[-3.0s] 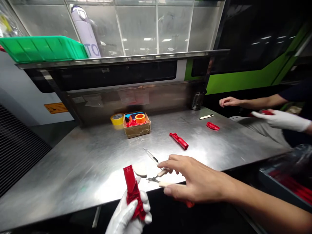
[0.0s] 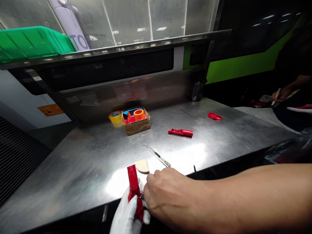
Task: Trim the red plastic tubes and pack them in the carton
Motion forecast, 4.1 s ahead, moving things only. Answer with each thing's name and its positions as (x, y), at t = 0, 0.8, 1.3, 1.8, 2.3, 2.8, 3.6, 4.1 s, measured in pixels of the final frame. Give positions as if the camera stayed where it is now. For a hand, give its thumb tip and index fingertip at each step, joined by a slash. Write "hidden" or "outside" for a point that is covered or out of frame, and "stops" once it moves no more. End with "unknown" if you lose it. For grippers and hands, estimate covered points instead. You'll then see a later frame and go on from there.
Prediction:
red plastic tube: (135, 191) (136, 189) (137, 189) (137, 188) (136, 188) (136, 187) (129, 184) (119, 164)
beige-handled cutting pliers: (142, 196) (142, 196) (142, 196) (143, 195) (145, 189) (144, 172) (143, 150) (148, 116)
left hand: (140, 192)/(141, 184) (140, 187)/(143, 182) (138, 187)/(143, 186) (136, 184)/(141, 181) (132, 186)/(142, 189) (137, 184)/(142, 193) (128, 182)/(137, 179) (116, 165)/(120, 162)
right hand: (159, 209)/(161, 210) (155, 201)/(155, 203) (154, 195)/(155, 191) (153, 194)/(156, 193) (153, 189)/(155, 188) (147, 193)/(148, 186) (147, 154)/(147, 149) (147, 119)/(151, 117)

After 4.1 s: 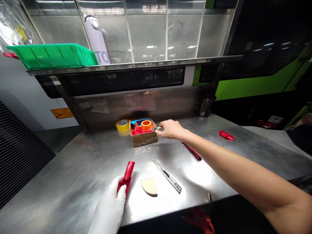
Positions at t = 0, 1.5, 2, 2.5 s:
red plastic tube: (126, 179) (139, 176) stops
beige-handled cutting pliers: (159, 129) (199, 202) (183, 195) (186, 231)
right hand: (158, 132)/(162, 130) outside/(186, 208) outside/(185, 201) outside/(195, 231)

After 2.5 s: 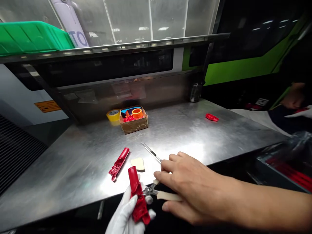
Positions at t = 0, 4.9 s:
beige-handled cutting pliers: (158, 190) (157, 141)
right hand: (166, 210)/(166, 190) (144, 178)/(134, 177)

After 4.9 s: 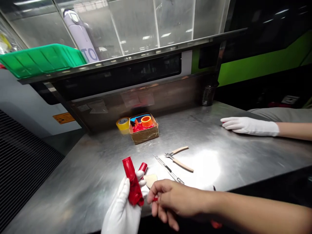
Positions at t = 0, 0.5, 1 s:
red plastic tube: (133, 182) (129, 191) hidden
metal utility knife: (169, 170) (169, 170) (170, 177)
left hand: (131, 177)/(134, 168) (125, 186)/(133, 179) unknown
right hand: (163, 205)/(150, 202) (140, 125)/(137, 123) (156, 164)/(158, 167)

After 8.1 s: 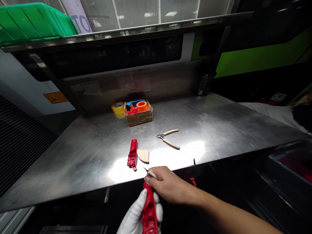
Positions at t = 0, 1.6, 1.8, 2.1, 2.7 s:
metal utility knife: (153, 174) (167, 184) (167, 184) (153, 193) (146, 185)
right hand: (148, 178)/(155, 186) (162, 190)/(161, 195) (162, 193)/(160, 197) (154, 188)/(165, 195) (148, 201)/(150, 197)

